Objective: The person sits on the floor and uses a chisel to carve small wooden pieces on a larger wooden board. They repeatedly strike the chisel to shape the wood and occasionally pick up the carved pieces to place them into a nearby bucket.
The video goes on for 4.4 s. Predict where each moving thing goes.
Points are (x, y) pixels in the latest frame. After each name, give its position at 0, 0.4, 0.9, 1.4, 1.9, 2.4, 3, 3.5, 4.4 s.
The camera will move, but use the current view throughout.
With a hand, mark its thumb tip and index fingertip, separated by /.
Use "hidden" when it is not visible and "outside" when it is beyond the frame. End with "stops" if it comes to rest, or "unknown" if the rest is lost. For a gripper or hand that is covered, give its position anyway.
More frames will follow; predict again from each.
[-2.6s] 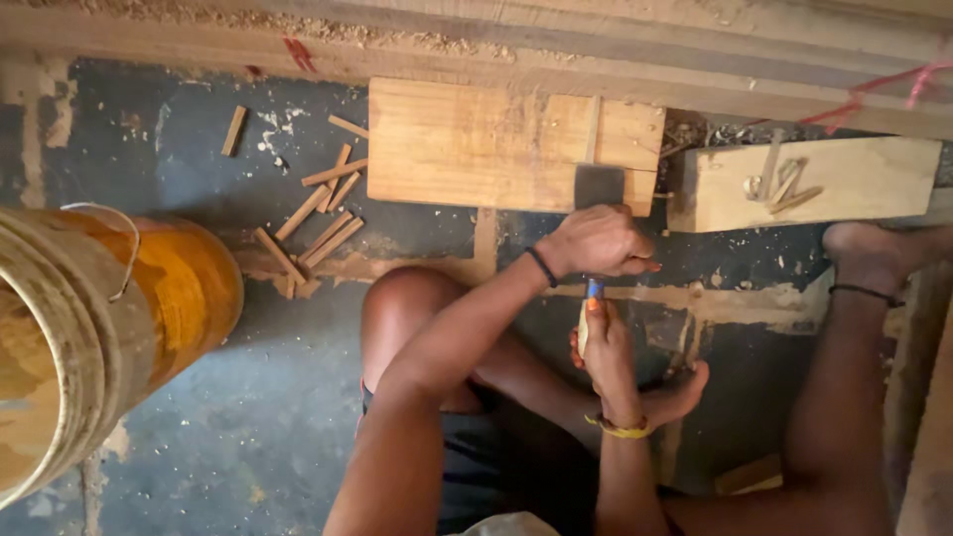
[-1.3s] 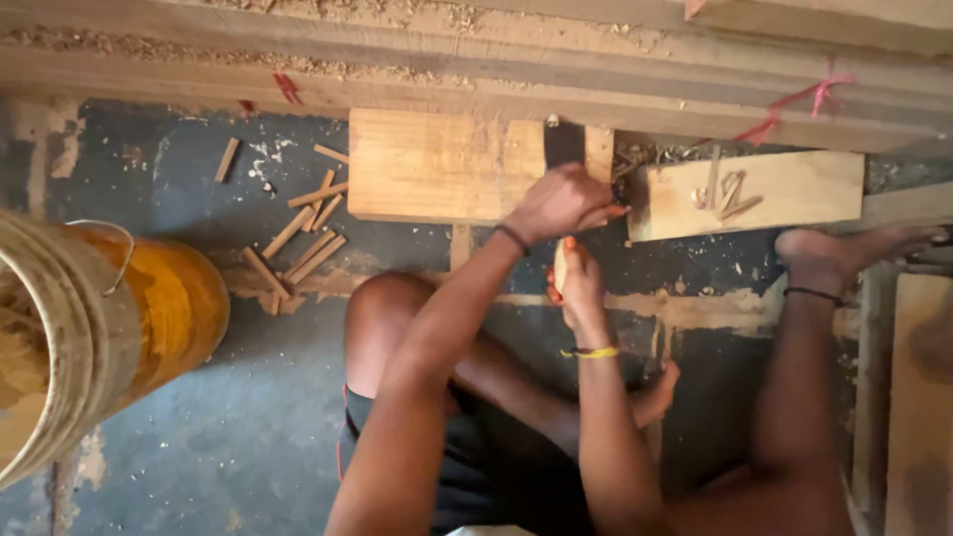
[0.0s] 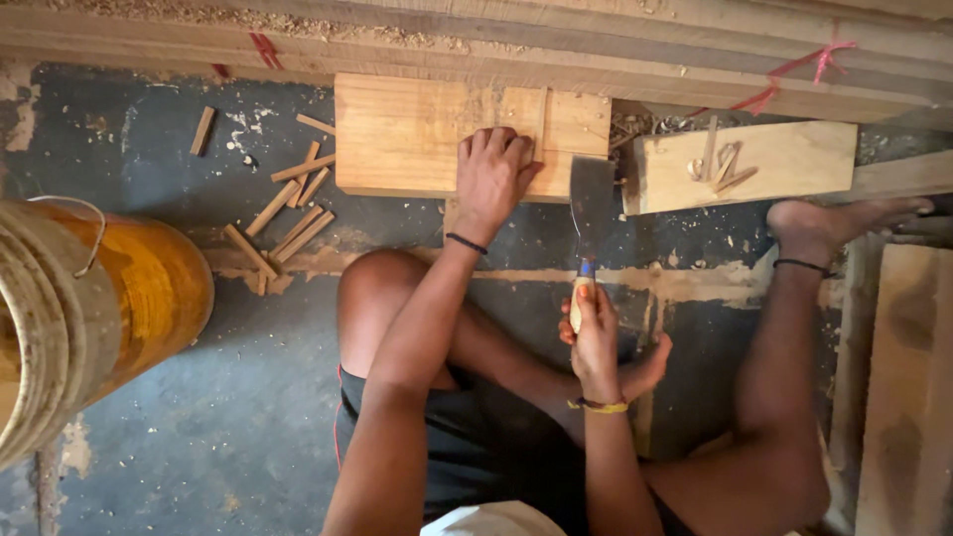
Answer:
wide-blade chisel with wooden handle: (587, 250) (580, 264) (569, 257) (567, 256) (557, 250) (559, 224) (562, 190) (622, 221) (600, 243)
left hand: (540, 165)/(529, 138) (609, 241)/(610, 182) (619, 258)/(586, 250) (618, 252)/(582, 246) (604, 249)/(577, 244) (612, 223)/(578, 216) (616, 185)/(590, 181) (559, 209)/(553, 179) (536, 168)/(524, 151)
right hand: (584, 288)/(575, 289) (588, 300)/(572, 301) (582, 300)/(567, 304) (580, 297)/(560, 301) (560, 292)/(546, 303) (560, 265)/(548, 274) (562, 226)/(548, 241) (625, 257)/(602, 261) (604, 280)/(589, 285)

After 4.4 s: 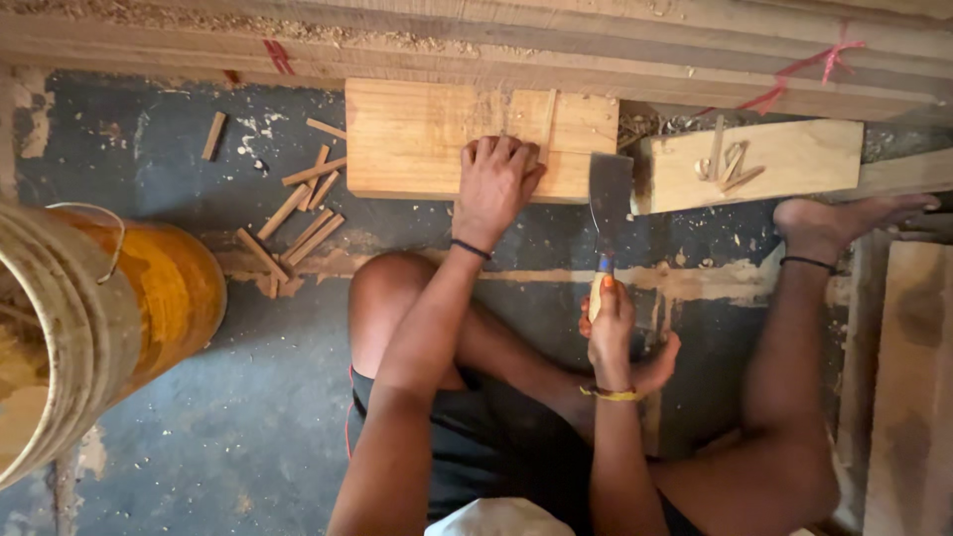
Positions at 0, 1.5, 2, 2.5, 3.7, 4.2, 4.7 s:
wide-blade chisel with wooden handle: (606, 243) (565, 236) (563, 207) (559, 187) (591, 232) (592, 249) (592, 250)
thin wooden stick: (548, 125) (543, 100) (543, 100) hidden (549, 121) stops
left hand: (543, 169)/(530, 152) (600, 217)/(600, 214) (601, 188)/(598, 184) (598, 165)/(588, 160) (544, 171)/(539, 133) (539, 161)/(528, 132) (543, 161)/(523, 127)
right hand: (611, 279)/(596, 285) (570, 273)/(560, 284) (566, 242)/(552, 251) (561, 224)/(547, 238) (595, 266)/(580, 273) (597, 281)/(581, 292) (596, 282)/(582, 292)

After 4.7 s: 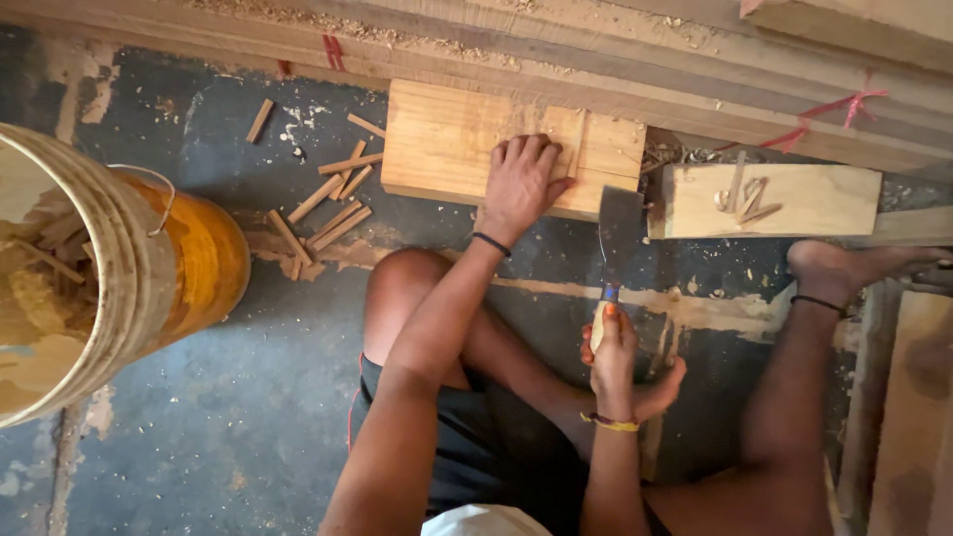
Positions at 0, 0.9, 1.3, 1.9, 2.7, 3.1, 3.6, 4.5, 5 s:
wide-blade chisel with wooden handle: (612, 274) (590, 275) (591, 272) (582, 270) (587, 233) (590, 202) (615, 240) (591, 266) (586, 252)
left hand: (572, 182)/(557, 148) (634, 284)/(622, 265) (631, 275)/(619, 263) (619, 268)/(605, 259) (625, 232)/(613, 223) (628, 197)/(629, 187) (661, 242)/(658, 237) (638, 263)/(613, 260) (631, 252)/(611, 248)
right hand: (614, 306)/(599, 314) (595, 312)/(580, 316) (596, 309)/(581, 316) (581, 305)/(565, 314) (584, 265)/(569, 282) (588, 234)/(573, 255) (618, 274)/(601, 282) (594, 299)/(580, 316) (584, 287)/(572, 302)

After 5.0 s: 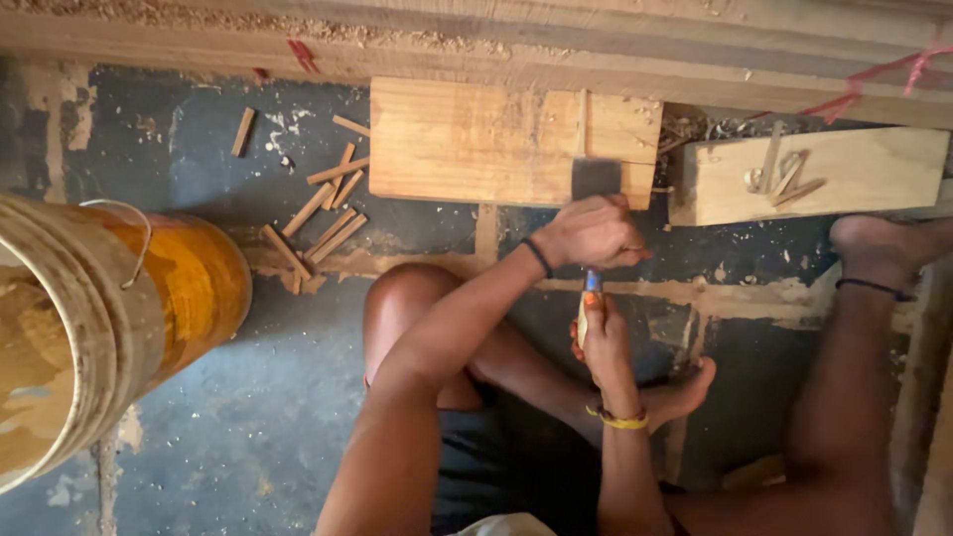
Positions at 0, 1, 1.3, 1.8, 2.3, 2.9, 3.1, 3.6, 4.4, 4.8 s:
wide-blade chisel with wooden handle: (594, 258) (593, 227) (589, 209) (585, 202) (791, 270) (823, 417) (832, 428) (810, 416) (810, 397) (800, 384)
thin wooden stick: (581, 125) (581, 125) (583, 128) (585, 133) (588, 137) (652, 207) (722, 211) (757, 169) (780, 195) (780, 195)
left hand: (642, 259)/(621, 254) (646, 228)/(620, 222) (643, 205)/(616, 207) (646, 191)/(641, 191) (597, 176)/(564, 136) (615, 226)/(603, 214) (696, 217)/(679, 211) (741, 189)/(733, 172) (640, 166)/(638, 108) (407, 138)/(352, 90)
right hand: (593, 294)/(581, 309) (590, 262)/(577, 279) (587, 241)/(574, 262) (583, 239)/(570, 259) (769, 307)/(735, 304) (797, 446)/(766, 435) (804, 461)/(773, 445) (785, 449)/(758, 436) (789, 429)/(760, 419) (774, 411)/(749, 403)

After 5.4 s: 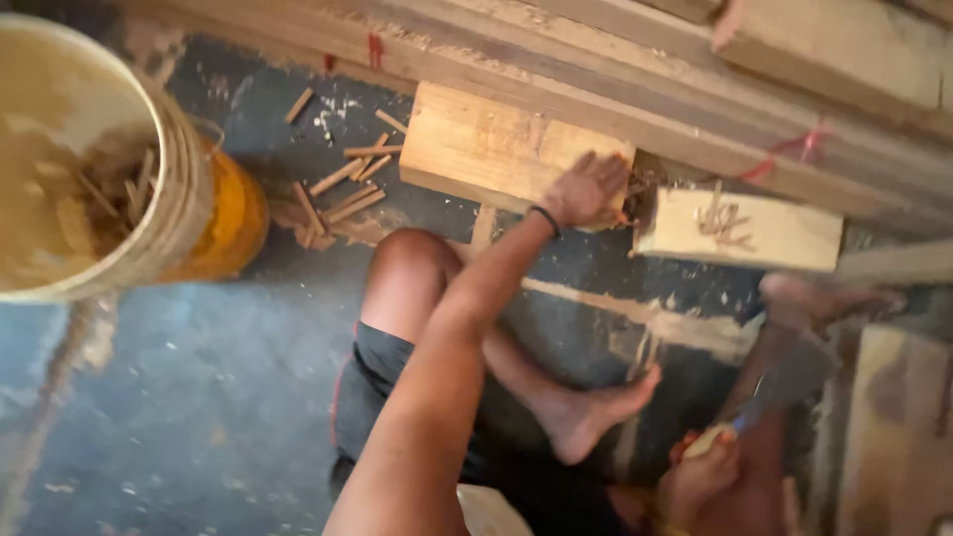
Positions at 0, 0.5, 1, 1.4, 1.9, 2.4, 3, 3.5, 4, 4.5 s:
wide-blade chisel with wooden handle: (755, 405) (747, 400) (730, 377) (725, 380) (717, 388) (704, 387) (698, 383) (595, 307) (578, 283) (576, 281)
thin wooden stick: (335, 177) (333, 171) (331, 166) (329, 161) (364, 138) (569, 159) (577, 156) stops
left hand: (622, 217)/(629, 168) (406, 124)/(388, 86) (356, 159)/(354, 156) (320, 176)/(315, 170) (370, 159)/(362, 156) (563, 175)/(558, 170) (587, 163)/(561, 165) (627, 265)/(631, 230) (623, 288)/(598, 277) (619, 284)/(590, 270)
right hand: (730, 435)/(707, 431) (732, 420)/(709, 412) (711, 409)/(690, 400) (709, 409)/(688, 401) (704, 413)/(680, 406) (688, 419)/(666, 415) (686, 409)/(663, 408) (594, 339)/(583, 340) (580, 323)/(565, 330) (578, 320)/(563, 335)

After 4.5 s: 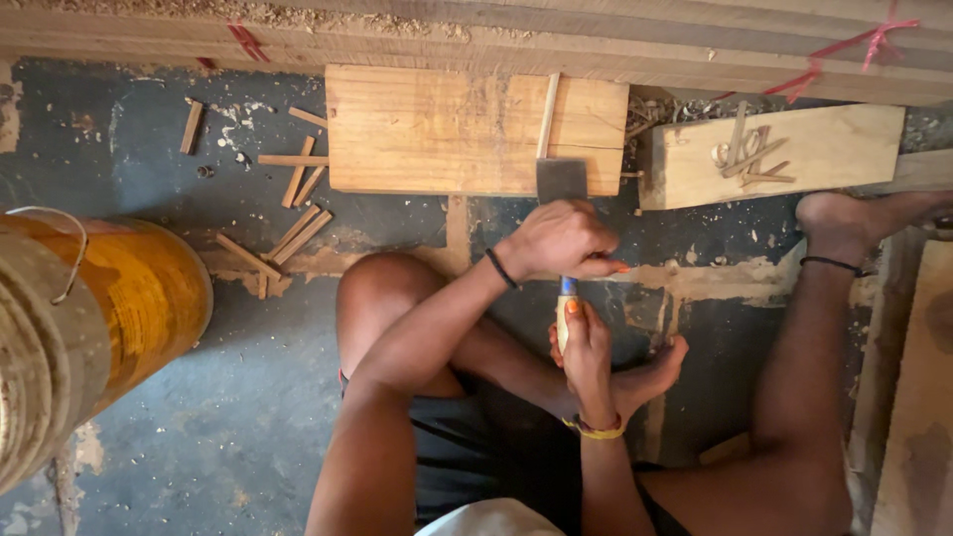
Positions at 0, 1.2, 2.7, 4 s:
wide-blade chisel with wooden handle: (566, 262) (570, 180) (593, 254) (571, 259)
left hand: (618, 269)/(580, 254) (634, 167)/(611, 160) (557, 172)/(561, 130) (606, 259)/(612, 248)
right hand: (574, 302)/(560, 317) (570, 216)/(560, 241) (591, 291)/(579, 301) (576, 298)/(563, 314)

